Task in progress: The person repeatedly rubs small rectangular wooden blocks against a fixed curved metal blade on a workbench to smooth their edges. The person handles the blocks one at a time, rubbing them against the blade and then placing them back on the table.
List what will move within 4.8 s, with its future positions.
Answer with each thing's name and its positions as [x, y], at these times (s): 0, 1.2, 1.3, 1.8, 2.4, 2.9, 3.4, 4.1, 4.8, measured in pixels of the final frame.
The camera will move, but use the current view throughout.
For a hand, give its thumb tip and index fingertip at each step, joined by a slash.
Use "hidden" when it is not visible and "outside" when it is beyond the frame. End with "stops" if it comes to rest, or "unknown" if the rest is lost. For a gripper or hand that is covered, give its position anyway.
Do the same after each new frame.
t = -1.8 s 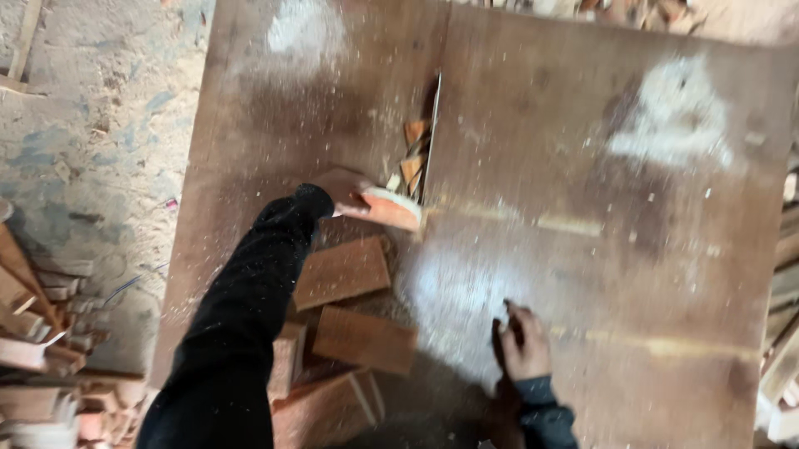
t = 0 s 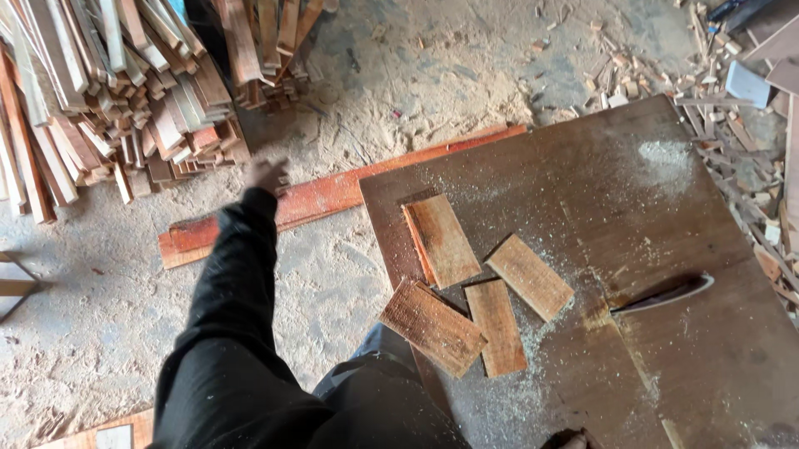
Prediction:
small orange-brown wooden block: [496, 327] [501, 323] [502, 327] [566, 406] [598, 350] [607, 335] [626, 326] [614, 333] [602, 335]
left hand: [286, 147]/[292, 153] [441, 213]/[423, 206] [440, 210]/[425, 205] [433, 212]/[423, 205] [429, 210]/[420, 204] stops
right hand: [585, 429]/[589, 424] [466, 370]/[502, 338] [468, 374]/[501, 349] outside/[532, 422] [536, 367]/[574, 365] [546, 354]/[582, 349] [566, 345]/[600, 340] [551, 350]/[589, 348] [528, 361]/[570, 348]

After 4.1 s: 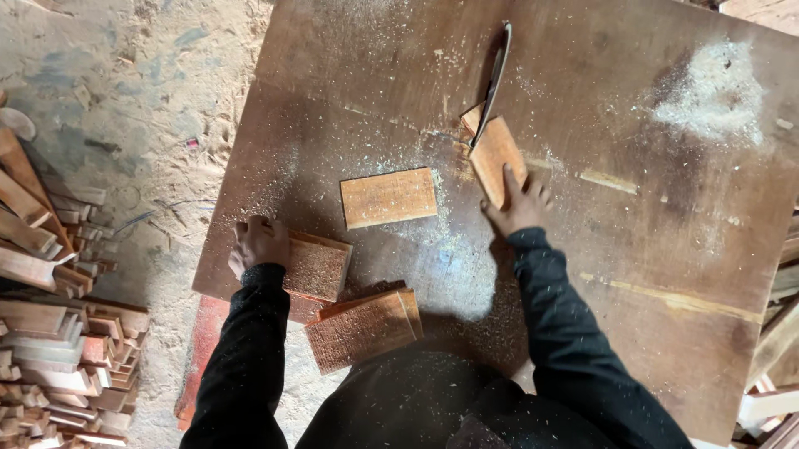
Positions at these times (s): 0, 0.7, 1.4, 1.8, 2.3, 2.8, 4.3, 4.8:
small orange-brown wooden block: [498, 160] [490, 170] [495, 139] [497, 141] [491, 146] [498, 111] [489, 196] [495, 161]
right hand: [484, 203]/[510, 168] [477, 229]/[496, 184] [481, 195]/[501, 150] [488, 195]/[502, 156] [473, 198]/[493, 161] [480, 161]/[501, 127] [489, 239]/[503, 209] [500, 198]/[511, 170]

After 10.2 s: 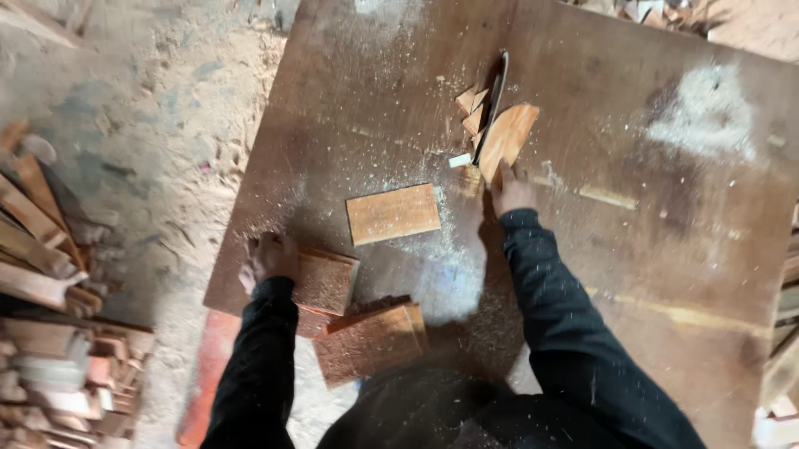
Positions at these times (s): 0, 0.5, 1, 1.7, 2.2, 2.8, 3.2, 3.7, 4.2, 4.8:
small orange-brown wooden block: [507, 141] [506, 139] [510, 134] [517, 183] [509, 168] [504, 170] [502, 170] [498, 167] stops
right hand: [494, 178]/[505, 154] [484, 182]/[501, 158] [486, 177]/[505, 155] [521, 215]/[530, 181] [518, 193]/[517, 163] [506, 198]/[510, 166] [499, 200]/[509, 170] [491, 198]/[507, 171] [480, 188]/[507, 166] [482, 206]/[504, 166]

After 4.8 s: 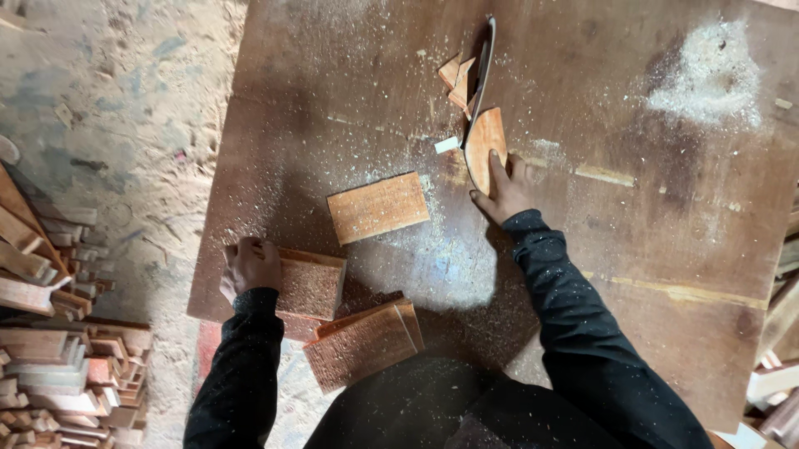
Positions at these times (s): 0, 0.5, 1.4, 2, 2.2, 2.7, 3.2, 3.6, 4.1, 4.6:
small orange-brown wooden block: [486, 150] [484, 147] [487, 140] [488, 144] [488, 136] [492, 142] [494, 130] [497, 118] [494, 129] [492, 133]
right hand: [472, 195]/[494, 152] [467, 189]/[493, 151] [460, 176]/[495, 141] [486, 198]/[493, 159] [485, 188]/[492, 150] [484, 194]/[493, 158] [473, 179]/[492, 145] [469, 163]/[493, 132] [515, 146]/[511, 96] [504, 154]/[500, 105]

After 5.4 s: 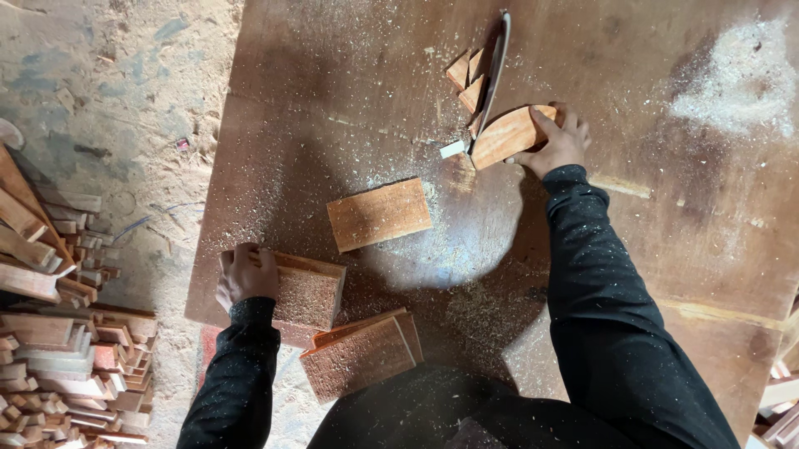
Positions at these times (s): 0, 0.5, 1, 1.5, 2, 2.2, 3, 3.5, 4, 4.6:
small orange-brown wooden block: [513, 135] [513, 133] [520, 131] [516, 192] [465, 234] [421, 189] outside [368, 30] [381, 242] [378, 264]
left hand: [261, 250]/[255, 251] [261, 251]/[255, 251] [262, 247]/[256, 248] [252, 241]/[239, 239] [450, 255]/[446, 243] [412, 195]/[404, 179] [399, 7]/outside [339, 68]/[336, 49] [366, 251]/[359, 212] [363, 296]/[355, 264]
right hand: [508, 168]/[531, 113] [506, 162]/[537, 113] [503, 156]/[549, 122] [527, 229]/[542, 217] [468, 270]/[443, 272] [489, 268]/[483, 256] [530, 252]/[520, 247] [533, 236]/[527, 232] [552, 216]/[547, 222] [530, 221]/[527, 220]

